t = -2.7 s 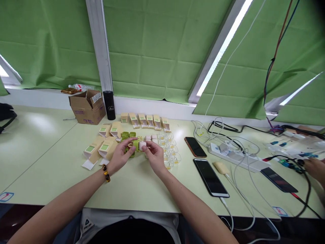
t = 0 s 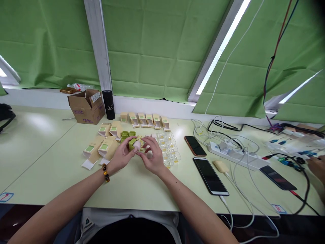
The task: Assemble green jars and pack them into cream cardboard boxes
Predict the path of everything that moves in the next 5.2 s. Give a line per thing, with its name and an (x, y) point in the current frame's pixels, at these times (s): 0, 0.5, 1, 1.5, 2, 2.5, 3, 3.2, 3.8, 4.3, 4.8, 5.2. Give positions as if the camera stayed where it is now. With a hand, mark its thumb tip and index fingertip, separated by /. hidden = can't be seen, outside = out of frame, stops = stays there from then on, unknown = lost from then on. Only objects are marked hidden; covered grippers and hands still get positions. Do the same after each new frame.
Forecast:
green jar lid: (133, 144) (133, 146) (133, 147) (133, 147) (131, 146) (132, 146) (132, 146) (133, 146) (133, 147) (135, 148) stops
left hand: (138, 148)/(137, 138) (140, 148)/(142, 141) (140, 147)/(141, 142) (138, 147)/(139, 141) (138, 148)/(139, 142) (136, 147)/(139, 142) (136, 148)/(139, 142) (137, 148)/(138, 143) (137, 145)/(139, 144) (138, 152)/(141, 142) (138, 149)/(142, 151) (131, 141)/(143, 150)
right hand: (138, 152)/(141, 139) (140, 152)/(136, 144) (140, 152)/(135, 143) (140, 152)/(135, 143) (136, 153)/(136, 140) (137, 152)/(136, 141) (137, 152)/(136, 142) (138, 152)/(136, 141) (137, 152)/(136, 142) (139, 151)/(138, 141) (144, 148)/(142, 145) (138, 155)/(137, 142)

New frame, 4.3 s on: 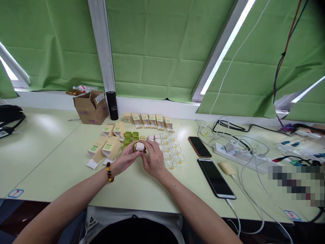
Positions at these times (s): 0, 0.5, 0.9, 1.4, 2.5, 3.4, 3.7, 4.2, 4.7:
green jar lid: (138, 148) (141, 150) (139, 148) (142, 147) (135, 142) (130, 139) (129, 138) (130, 139) (132, 140)
pale pink rounded insert: (140, 146) (140, 145) (143, 147) (147, 148) (140, 141) (133, 136) (133, 136) (134, 137) (137, 140)
clear plastic jar with yellow sticker: (170, 165) (170, 165) (170, 165) (170, 165) (166, 162) (156, 141) (154, 140) (151, 142) (149, 142)
left hand: (140, 152)/(144, 142) (141, 149)/(145, 151) (134, 141)/(146, 150) (137, 147)/(138, 138) (140, 147)/(136, 137) (135, 142)/(130, 134) (134, 142)/(130, 134) (135, 144)/(131, 132) (138, 147)/(133, 134)
right hand: (141, 152)/(141, 141) (147, 149)/(145, 146) (141, 156)/(140, 142) (140, 153)/(143, 143) (170, 163)/(169, 165) (158, 138)/(154, 134) (160, 137)/(155, 135) (147, 147)/(148, 136) (149, 147)/(155, 136)

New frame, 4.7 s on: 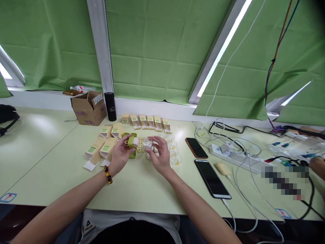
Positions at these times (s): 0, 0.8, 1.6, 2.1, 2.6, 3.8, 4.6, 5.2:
green jar lid: (131, 142) (137, 147) (140, 149) (146, 144) (143, 145) (144, 146) (147, 144) (137, 162)
pale pink rounded insert: (136, 142) (142, 147) (145, 149) hidden hidden hidden hidden hidden
clear plastic jar with yellow sticker: (148, 143) (146, 148) (146, 149) (146, 148) (143, 150) (144, 150) (145, 149) (137, 167)
left hand: (137, 149)/(132, 135) (137, 153)/(138, 141) (141, 156)/(141, 141) (140, 151)/(137, 139) (142, 153)/(140, 142) (143, 157)/(140, 144) (134, 149)/(134, 151) (127, 135)/(127, 135)
right hand: (147, 149)/(153, 138) (150, 145)/(147, 144) (150, 145)/(147, 145) (150, 148)/(151, 141) (145, 151)/(147, 141) (148, 149)/(146, 140) (149, 150)/(150, 137) (135, 171)/(137, 159)

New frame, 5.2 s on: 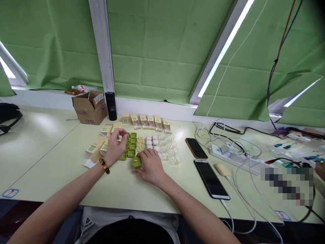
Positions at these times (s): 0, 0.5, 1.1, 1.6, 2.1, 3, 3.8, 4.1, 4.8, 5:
cream cardboard box with green label: (135, 121) (135, 121) (136, 120) (130, 105) (154, 134) (135, 150) (132, 139) (135, 143) stops
left hand: (126, 134)/(126, 134) (135, 133)/(136, 132) (142, 123)/(141, 120) (135, 138)/(143, 128) (136, 160)/(147, 158) (129, 153)/(129, 153) (131, 144)/(125, 135) (133, 147)/(130, 139) (136, 152)/(136, 143) (136, 151)/(136, 143)
right hand: (134, 171)/(137, 158) (136, 163)/(138, 154) (147, 153)/(144, 150) (155, 145)/(153, 140) (154, 144)/(157, 137) (147, 156)/(148, 146) (145, 156)/(144, 143) (145, 154)/(139, 145) (143, 155)/(143, 142) (143, 154)/(142, 142)

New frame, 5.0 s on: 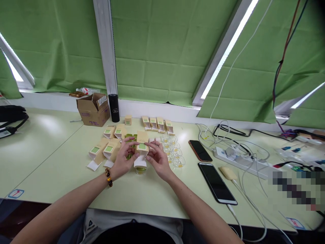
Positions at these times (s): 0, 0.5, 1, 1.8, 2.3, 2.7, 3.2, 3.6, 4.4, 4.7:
cream cardboard box with green label: (142, 144) (143, 145) (144, 144) (141, 144) (140, 144) (142, 144) (142, 144) (142, 144) (132, 138) (138, 144)
left hand: (139, 153)/(139, 145) (140, 154)/(140, 146) (138, 157)/(141, 141) (137, 154)/(137, 142) (137, 154)/(137, 143) (139, 156)/(138, 145) (140, 155)/(138, 146) (139, 154)/(138, 146) (133, 145)/(128, 135) (136, 151)/(137, 139)
right hand: (146, 156)/(146, 144) (146, 154)/(145, 145) (147, 152)/(148, 143) (146, 156)/(144, 145) (145, 158)/(144, 146) (145, 157)/(145, 145) (145, 156)/(145, 146) (146, 155)/(145, 146) (143, 164)/(141, 149) (144, 160)/(142, 148)

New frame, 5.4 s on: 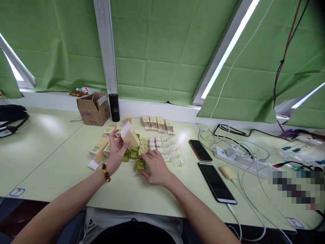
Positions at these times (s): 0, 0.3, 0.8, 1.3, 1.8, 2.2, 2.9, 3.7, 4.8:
green jar lid: (141, 164) (143, 161) (159, 149) (157, 152) (148, 154) (147, 155) (142, 160) (143, 162) hidden
clear plastic jar with yellow sticker: (141, 170) (142, 167) (154, 151) (151, 155) (143, 155) (142, 157) hidden hidden hidden
cream cardboard box with green label: (131, 137) (132, 142) (145, 161) (144, 165) (143, 166) (144, 166) (143, 166) (143, 166) (142, 162)
left hand: (129, 141)/(119, 130) (132, 144)/(126, 133) (142, 167)/(143, 158) (139, 158)/(144, 158) (137, 157)/(143, 151) (133, 159)/(143, 150) (134, 159)/(143, 150) (133, 158)/(143, 149) (139, 158)/(140, 150)
right hand: (140, 172)/(139, 160) (142, 168)/(141, 158) (160, 154)/(161, 143) (157, 160)/(158, 147) (148, 161)/(148, 148) (148, 161)/(147, 154) (145, 160)/(143, 160) (148, 155)/(145, 155) (145, 158)/(148, 149)

